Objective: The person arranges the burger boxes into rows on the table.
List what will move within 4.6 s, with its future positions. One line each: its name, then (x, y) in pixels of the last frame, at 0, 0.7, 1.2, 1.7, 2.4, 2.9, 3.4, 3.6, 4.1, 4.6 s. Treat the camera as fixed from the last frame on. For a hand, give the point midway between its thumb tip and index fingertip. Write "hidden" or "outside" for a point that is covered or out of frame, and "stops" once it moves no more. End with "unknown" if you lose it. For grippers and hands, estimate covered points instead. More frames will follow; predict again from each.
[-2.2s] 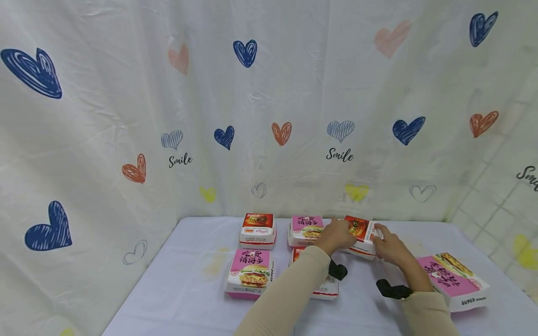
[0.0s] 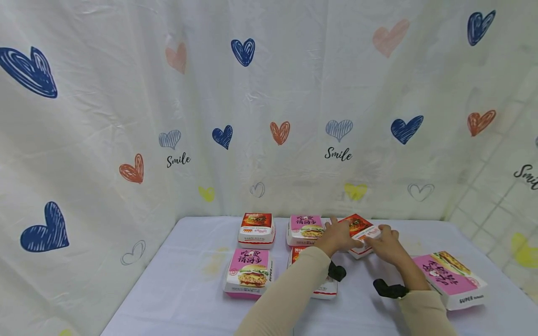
left hand: (366, 236) (364, 234) (363, 234) (360, 233) (358, 234) (359, 234) (358, 234) (358, 234) (358, 233) (364, 222)

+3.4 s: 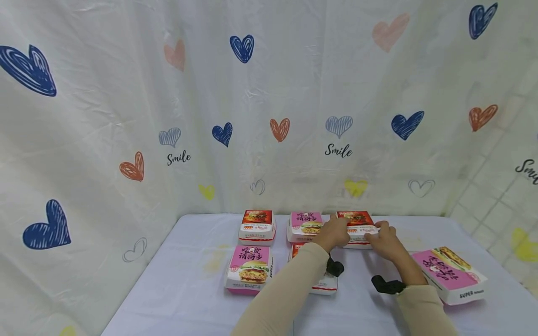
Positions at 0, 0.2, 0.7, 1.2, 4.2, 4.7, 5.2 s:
pink burger box: (448, 273) (448, 273) (448, 273) (448, 273) (427, 270) (414, 269) (407, 269)
left hand: (359, 230) (358, 231) (359, 230) (364, 219) (424, 275) (411, 272) (402, 272)
right hand: (381, 230) (381, 230) (382, 230) (388, 222) unknown

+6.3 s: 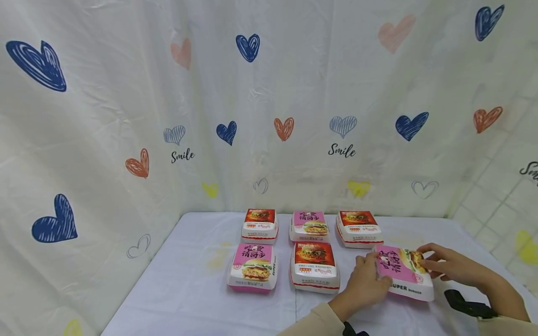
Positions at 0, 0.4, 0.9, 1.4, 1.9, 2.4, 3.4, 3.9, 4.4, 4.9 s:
pink burger box: (403, 271) (401, 271) (401, 272) (400, 272) (399, 271) (398, 271) (396, 270) (394, 270) (392, 270) (388, 270)
left hand: (395, 267) (394, 267) (394, 269) (391, 267) (391, 266) (393, 266) (389, 265) (389, 262) (387, 261) (385, 260)
right hand: (426, 258) (427, 259) (428, 260) (429, 262) (427, 263) (422, 261) (419, 260) (414, 257) (413, 259) (409, 259)

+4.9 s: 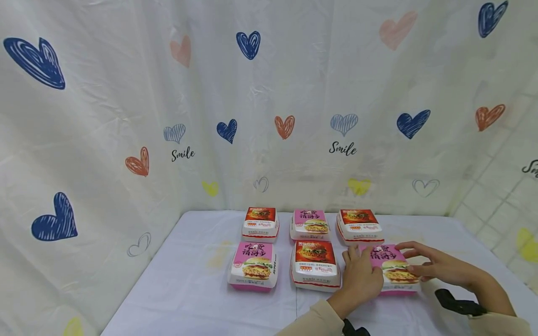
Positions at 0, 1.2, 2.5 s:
left hand: (386, 258) (383, 257) (366, 227)
right hand: (410, 257) (407, 258) (417, 244)

